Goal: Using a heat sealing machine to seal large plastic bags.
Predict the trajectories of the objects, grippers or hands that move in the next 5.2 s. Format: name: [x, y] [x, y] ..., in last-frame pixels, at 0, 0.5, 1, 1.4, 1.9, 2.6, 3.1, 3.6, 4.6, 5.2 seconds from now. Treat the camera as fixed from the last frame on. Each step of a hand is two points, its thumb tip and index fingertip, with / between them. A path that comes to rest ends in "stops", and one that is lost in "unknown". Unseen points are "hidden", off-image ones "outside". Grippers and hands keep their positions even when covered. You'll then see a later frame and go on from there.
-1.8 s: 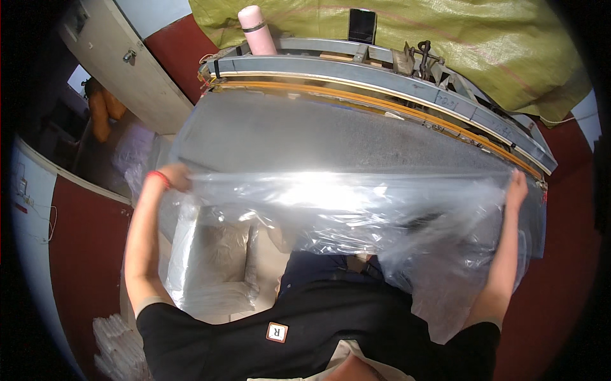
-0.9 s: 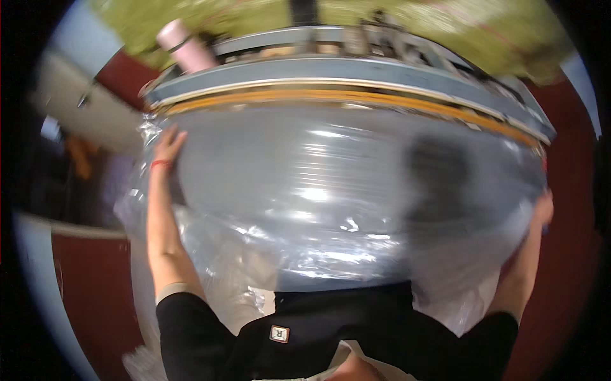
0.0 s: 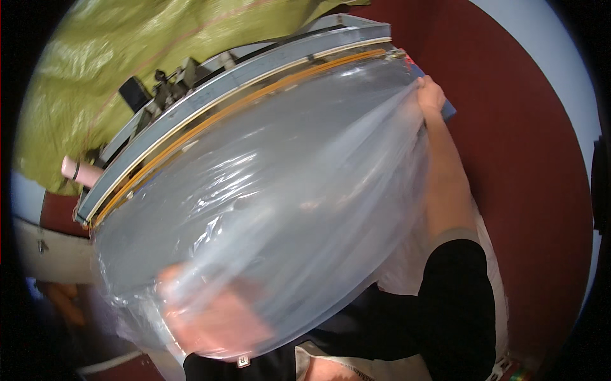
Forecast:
large clear plastic bag: [286, 214] [217, 258] [240, 224] [247, 221] [257, 217] [253, 196] [237, 203] [208, 232] [236, 235] [275, 225]
left hand: [293, 293]/[321, 281] [63, 288]/[66, 283] [138, 235]/[131, 225] [161, 200]/[157, 193] [149, 184]/[145, 183] [117, 196]/[119, 200] [115, 204]/[116, 203] [113, 257]/[109, 251] [118, 270]/[120, 271] [168, 272]/[157, 249]
right hand: [421, 80]/[425, 82] [420, 79]/[424, 81] [427, 81]/[431, 83] [443, 86]/[441, 90] [466, 88]/[463, 87] [375, 55]/[381, 58] [376, 40]/[380, 39] [209, 153]/[216, 151] [408, 89]/[413, 89] [413, 95]/[417, 95]

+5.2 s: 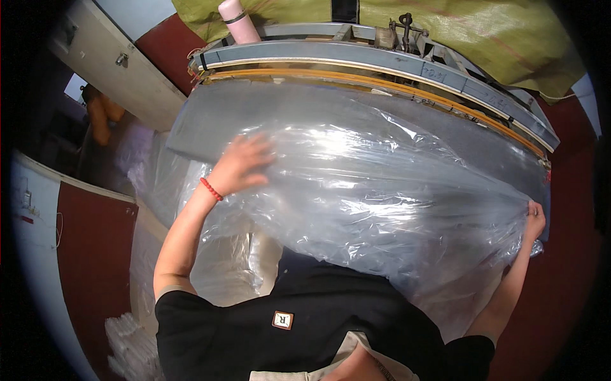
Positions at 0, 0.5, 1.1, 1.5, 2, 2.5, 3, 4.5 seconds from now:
large clear plastic bag: [363, 205] [370, 191] [386, 196] [388, 182] [389, 172] [386, 179] [380, 202] [367, 211]
left hand: [262, 177]/[272, 151] [283, 92]/[282, 95] [309, 87]/[305, 85] [252, 77]/[252, 81] [250, 73]/[249, 76] [254, 95]/[251, 96] [323, 135]/[318, 135] [244, 182]/[245, 174]
right hand: [532, 202]/[533, 203] [534, 203]/[534, 204] [543, 216]/[543, 214] [524, 149]/[522, 150] [526, 141]/[526, 143] [524, 156]/[528, 158] [490, 145]/[497, 133] [555, 186]/[555, 181]

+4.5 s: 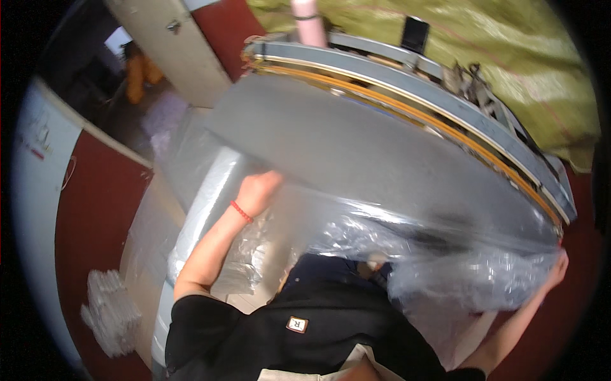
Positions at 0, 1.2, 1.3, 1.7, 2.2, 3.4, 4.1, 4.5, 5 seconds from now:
large clear plastic bag: [391, 243] [412, 218] [406, 229] [420, 235] [434, 245] [405, 216] [383, 220] [384, 218] [396, 223]
left hand: [278, 184]/[281, 177] [285, 65]/[285, 67] [377, 107]/[382, 113] [446, 332]/[459, 319] [445, 294]/[450, 288] [201, 66]/[206, 53] [319, 138]/[321, 121] [328, 126]/[322, 121] [342, 119]/[341, 115]
right hand: [563, 256]/[564, 251] [549, 264]/[551, 261] [552, 267]/[553, 268] [550, 266]/[548, 272] [550, 264]/[549, 267] [551, 265]/[550, 269] [551, 264]/[551, 267] [552, 265]/[550, 268] [558, 286]/[558, 283]

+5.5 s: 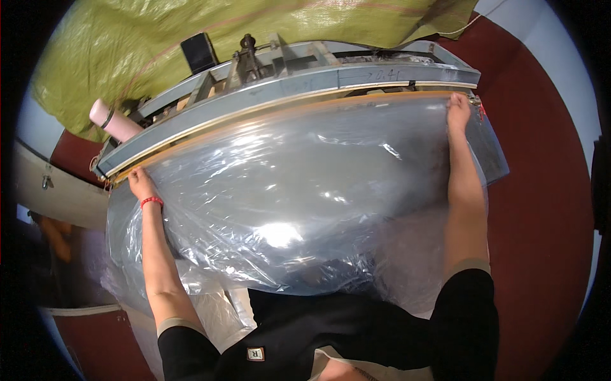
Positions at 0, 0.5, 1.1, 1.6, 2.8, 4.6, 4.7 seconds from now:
large clear plastic bag: [305, 205] [306, 201] [277, 203] [328, 204] [309, 214] [303, 195] [305, 195]
left hand: [139, 166]/[143, 171] [135, 167]/[138, 170] [122, 205]/[117, 207] [223, 232]/[209, 200] [161, 202]/[162, 198] [136, 168]/[138, 170] [134, 170]/[137, 173]
right hand: [452, 96]/[451, 97] [461, 92]/[462, 95] [295, 127]/[301, 122] [467, 136]/[472, 140] [474, 135]/[480, 141] [439, 91]/[443, 94] [440, 91]/[444, 93]

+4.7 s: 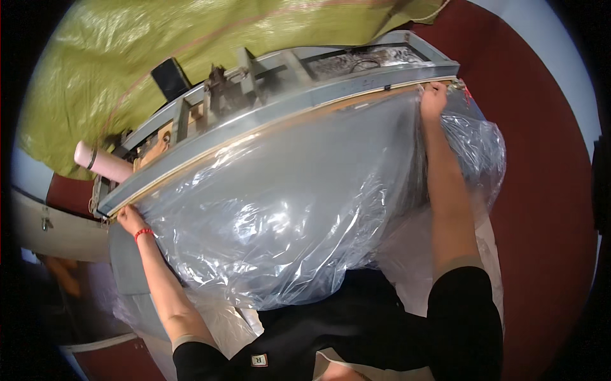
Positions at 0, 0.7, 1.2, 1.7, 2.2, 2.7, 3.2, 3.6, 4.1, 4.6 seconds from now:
large clear plastic bag: [301, 205] [302, 196] [384, 223] [428, 250] [468, 299] [455, 290] [445, 289] [351, 321] stops
large clear plastic bag: hidden hidden hidden hidden hidden hidden hidden [191, 338] [187, 344] [187, 356]
left hand: [128, 202]/[131, 204] [109, 247]/[108, 245] [316, 266]/[318, 255] [305, 262]/[307, 249] [211, 281]/[213, 277] [207, 286]/[208, 283] [189, 286]/[190, 283] [165, 294]/[157, 289] [185, 324]/[184, 324] [258, 335]/[258, 336]
right hand: [425, 84]/[429, 85] [508, 187]/[508, 186] [413, 223]/[420, 218] [443, 181]/[448, 175] [520, 235]/[522, 230] [416, 270]/[423, 258] [528, 324]/[528, 330] [502, 215]/[509, 200] [446, 190]/[447, 182] [261, 328]/[238, 314]

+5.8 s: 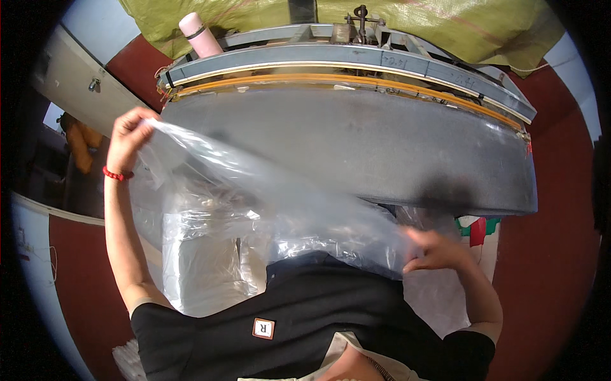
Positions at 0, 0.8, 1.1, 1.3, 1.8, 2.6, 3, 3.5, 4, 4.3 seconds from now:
large clear plastic bag: [267, 205] [303, 179] [305, 183] [316, 184] [374, 177] [364, 160] [356, 168] [354, 169] [357, 172] [351, 167]
left hand: [152, 127]/[155, 125] [193, 122]/[184, 114] [171, 131]/[162, 126] [220, 120]/[214, 114] [211, 118]/[200, 106] [186, 129]/[181, 117] [181, 129]/[175, 115] stops
right hand: [421, 264]/[413, 236] [528, 184]/[527, 187] [506, 180]/[508, 179] [500, 185]/[502, 181] [509, 154]/[512, 145] [534, 145]/[539, 140] [506, 192]/[515, 184] [508, 170]/[510, 175] [511, 177]/[518, 176] [503, 168]/[513, 160]

